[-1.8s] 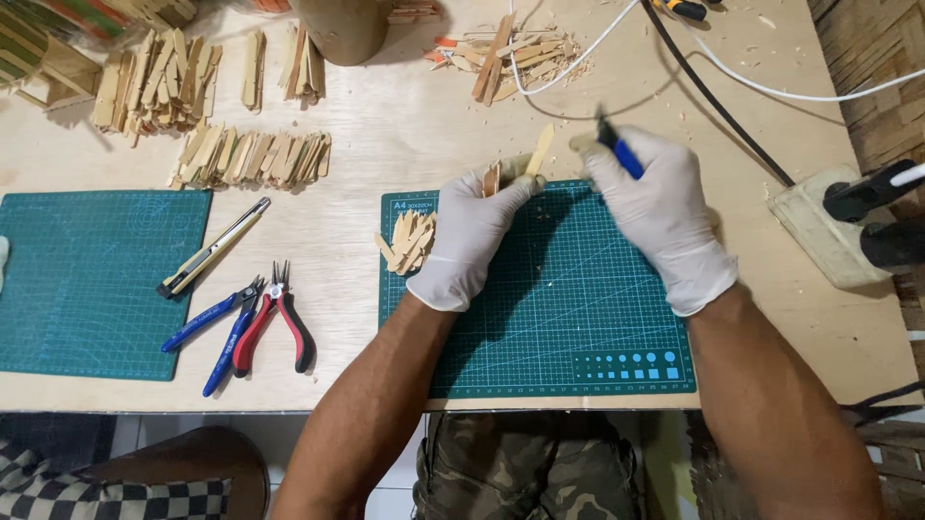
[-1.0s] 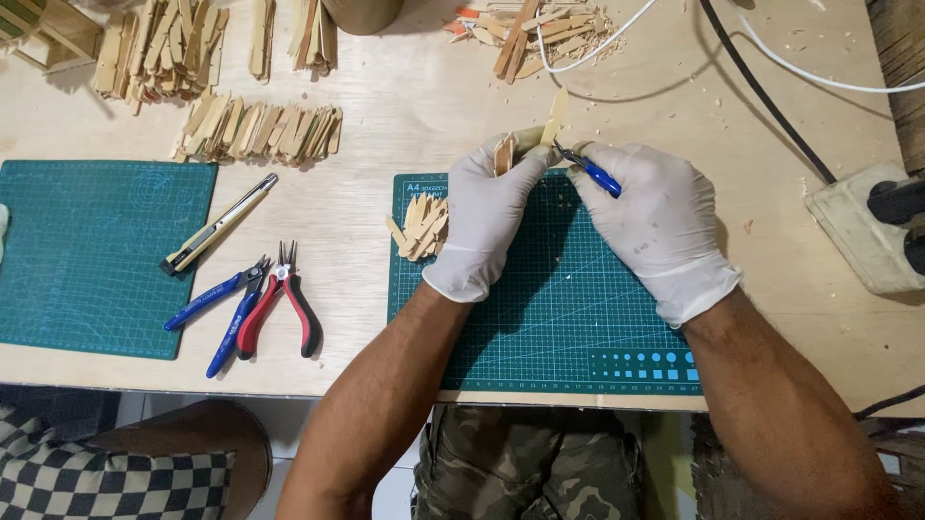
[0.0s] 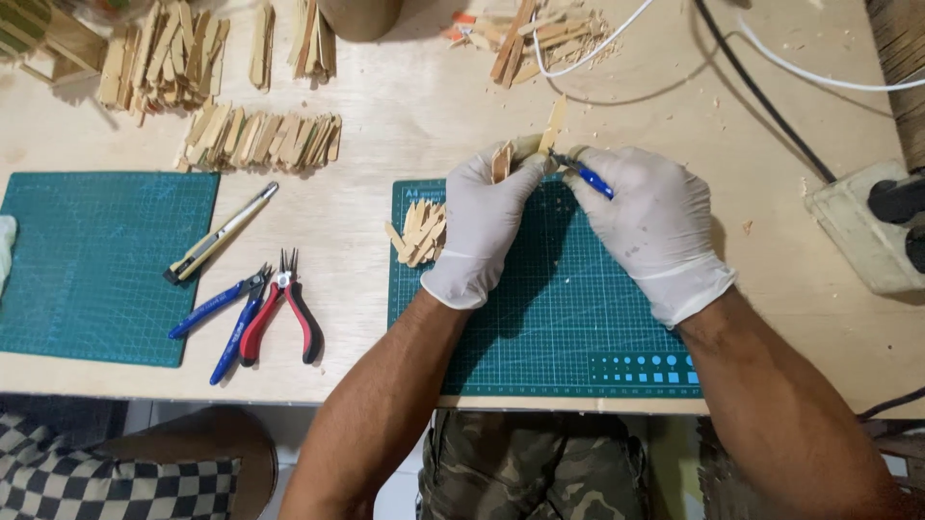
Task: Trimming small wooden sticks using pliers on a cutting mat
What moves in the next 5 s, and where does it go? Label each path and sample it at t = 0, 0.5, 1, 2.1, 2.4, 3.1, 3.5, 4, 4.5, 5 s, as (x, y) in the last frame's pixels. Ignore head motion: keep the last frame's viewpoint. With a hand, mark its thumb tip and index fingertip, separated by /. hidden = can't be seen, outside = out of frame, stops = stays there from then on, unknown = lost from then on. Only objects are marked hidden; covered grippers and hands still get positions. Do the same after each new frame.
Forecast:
pale flat wooden stick: (552, 126) (553, 128) (548, 133) (558, 122) (568, 128) (569, 137) (568, 138) (568, 141) (565, 146) (562, 133)
left hand: (563, 156)/(555, 135) (565, 158)/(557, 135) (563, 161)/(558, 139) (552, 154)/(546, 126) (546, 153)/(544, 126) (543, 155)/(546, 130) (543, 158)/(546, 132) (544, 159)/(546, 137) (548, 163)/(544, 140) (547, 154)/(541, 128)
right hand: (572, 180)/(577, 166) (570, 179)/(584, 178) (565, 179)/(591, 183) (569, 176)/(570, 150) (574, 173)/(571, 156) (575, 176)/(582, 174) (574, 177)/(580, 178) (569, 182)/(584, 178) (563, 183)/(589, 182) (560, 184)/(577, 159)

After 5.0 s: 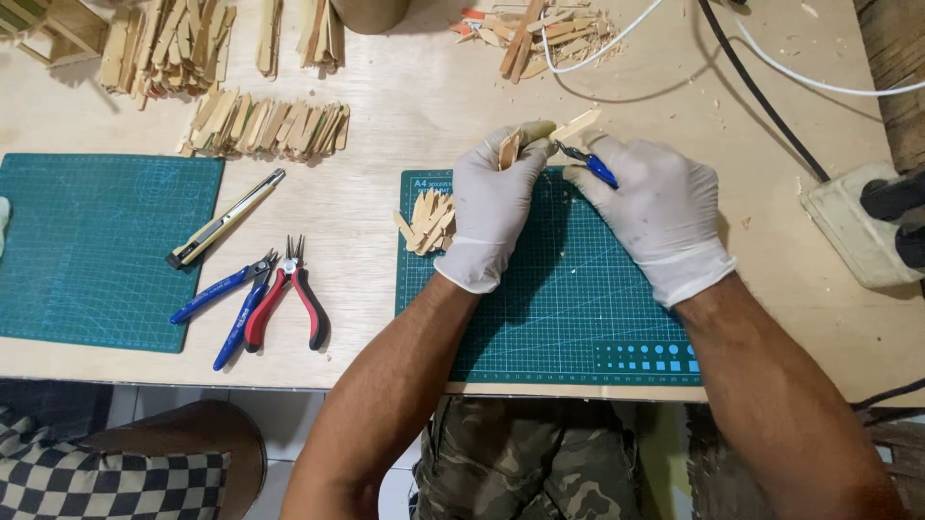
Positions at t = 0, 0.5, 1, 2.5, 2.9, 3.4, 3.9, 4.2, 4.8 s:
blue-handled flush cutters: (593, 165) (617, 149) (632, 134) (647, 124) (669, 112) (648, 128) stops
small bundle of wooden sticks: (509, 150) (505, 147) (526, 159) (394, 237) (572, 151) (580, 166) stops
pale flat wooden stick: (574, 126) (558, 109) (591, 122) hidden hidden hidden hidden hidden hidden
left hand: (558, 146)/(553, 121) (561, 140)/(549, 122) (600, 150)/(584, 129) (431, 239)/(425, 211) (598, 182)/(604, 137) (605, 193)/(611, 160) (598, 197)/(615, 158) (594, 200)/(614, 163) (618, 190)/(622, 170)
right hand: (571, 176)/(587, 152) (560, 171)/(606, 158) (570, 148)/(586, 150) (617, 114)/(637, 148) (624, 116)/(636, 142) (604, 146)/(613, 145) (602, 152)/(614, 147) (601, 156)/(608, 149) (589, 162)/(604, 158)

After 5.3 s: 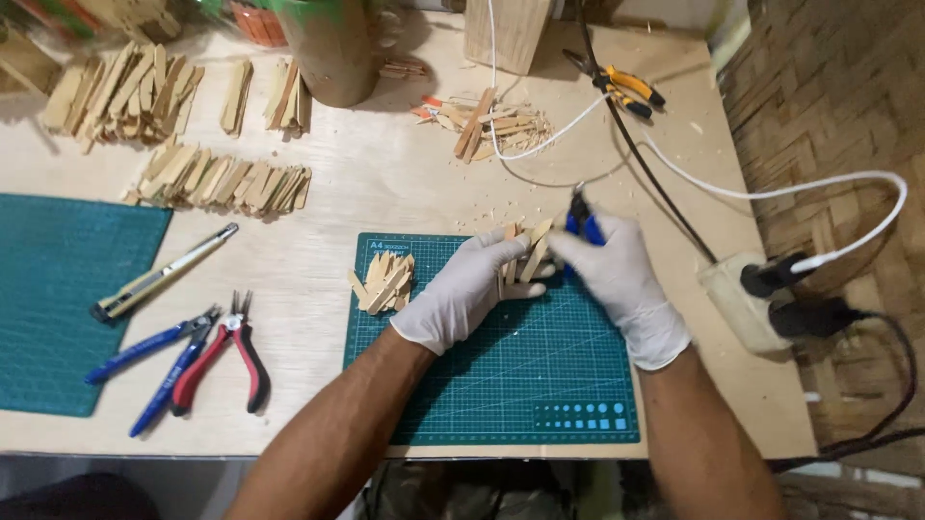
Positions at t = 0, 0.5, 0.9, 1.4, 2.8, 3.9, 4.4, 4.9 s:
blue-handled flush cutters: (581, 218) (586, 217) (604, 210) (596, 214) (546, 244) stops
small bundle of wooden sticks: (510, 253) (501, 271) (503, 280) (498, 293) (473, 235) stops
pale flat wooden stick: (536, 251) (534, 262) (544, 245) (542, 237) (509, 213) stops
left hand: (534, 240)/(541, 235) (516, 210)/(530, 254) (513, 221)/(530, 258) (532, 234)/(537, 257) (521, 227)/(526, 212) (521, 234)/(526, 211) (522, 235)/(525, 211) (524, 226)/(519, 209)
right hand: (524, 238)/(544, 250) (538, 232)/(554, 241) (553, 218)/(563, 219) (550, 217)/(561, 219) (529, 245)/(529, 225) (532, 246)/(538, 238) (532, 245)/(542, 246) (528, 247)/(548, 245)

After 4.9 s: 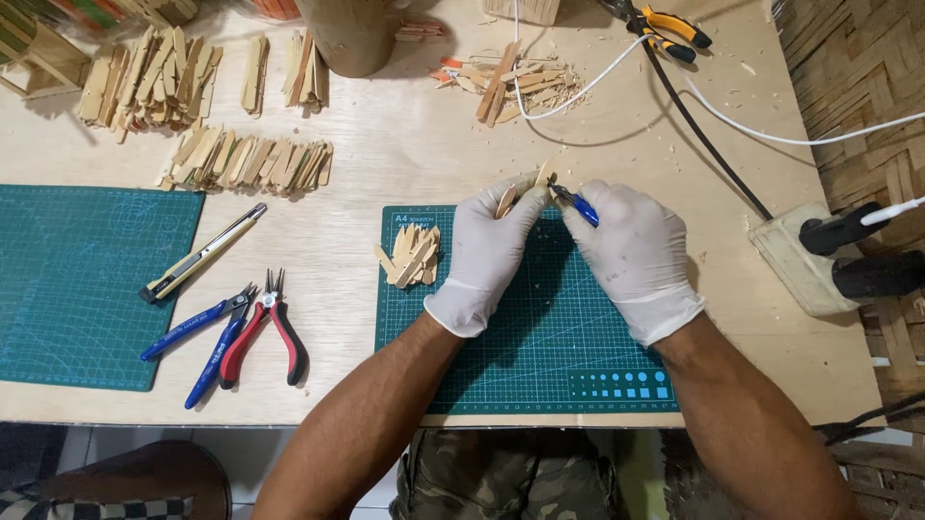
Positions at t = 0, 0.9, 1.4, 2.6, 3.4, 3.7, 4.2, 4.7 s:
left hand: (558, 187)/(552, 169) (546, 189)/(543, 174) (547, 189)/(535, 161) (544, 185)/(536, 164) (541, 182)/(539, 163) (536, 183)/(537, 161) (533, 187)/(534, 164) (534, 190)/(538, 171)
right hand: (563, 210)/(585, 207) (553, 204)/(568, 201) (556, 207)/(575, 206) (546, 200)/(559, 169) (555, 205)/(566, 172) (555, 201)/(560, 182) (550, 199)/(564, 203) (553, 212)/(573, 209)

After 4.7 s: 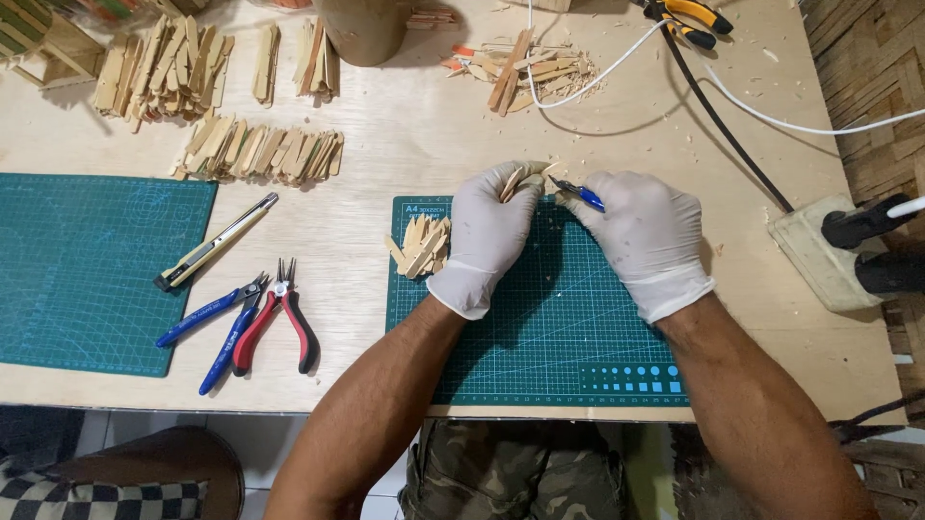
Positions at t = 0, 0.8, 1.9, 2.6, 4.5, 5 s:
blue-handled flush cutters: (582, 194) (577, 180) (617, 157) (639, 149) (674, 139) (676, 137)
pale flat wooden stick: (549, 169) (544, 160) (562, 164) (578, 168) (618, 145) (620, 142)
left hand: (546, 180)/(550, 161) (540, 173)/(540, 150) (578, 182)/(574, 170) (577, 192)/(560, 169) (740, 478)/(698, 473) outside
right hand: (565, 202)/(586, 199) (555, 191)/(575, 154) (553, 173)/(567, 171) (577, 158)/(587, 159) (612, 144)/(626, 153) (613, 147)/(628, 154)

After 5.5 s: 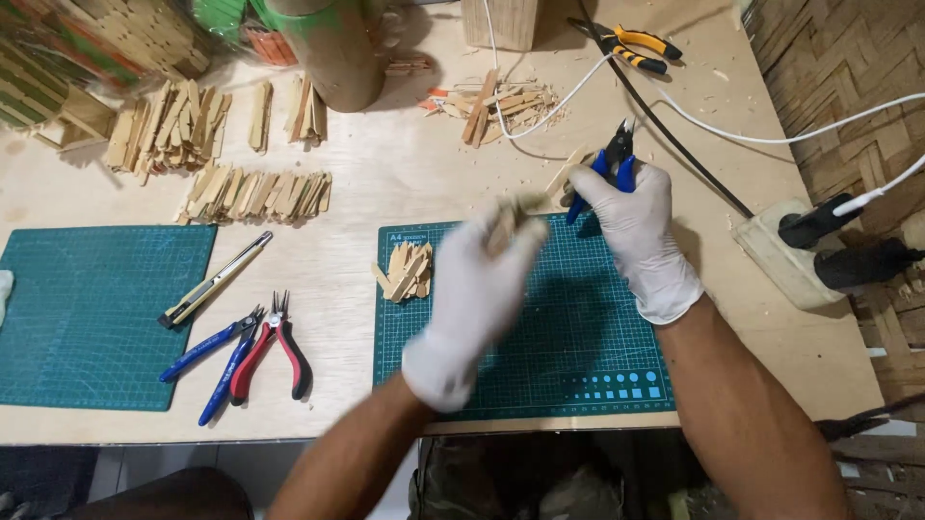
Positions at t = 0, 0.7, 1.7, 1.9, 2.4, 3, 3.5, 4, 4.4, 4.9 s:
blue-handled flush cutters: (614, 163) (595, 171) (551, 213) (551, 213) (551, 211) (553, 211) (545, 214) stops
small bundle of wooden sticks: (500, 227) (493, 208) (470, 207) stops
pale flat wooden stick: (564, 173) (547, 178) (518, 168) (519, 170) (520, 170) (522, 169) (517, 172) stops
left hand: (552, 234)/(548, 206) (544, 204)/(545, 192) (527, 190)/(525, 180) (525, 192)/(525, 181) (523, 197)/(524, 184) (526, 197)/(526, 177) (520, 194)/(518, 180) (519, 193)/(521, 185) (519, 194)/(521, 188) (513, 195)/(515, 193)
right hand: (563, 171)/(574, 178) (545, 181)/(559, 192) (539, 215)/(539, 205) (540, 216)/(541, 204) (539, 217)/(545, 209) (538, 215)/(547, 209) (532, 215)/(541, 212) (530, 214)/(547, 215) (527, 215)/(554, 217) (523, 219)/(552, 222)

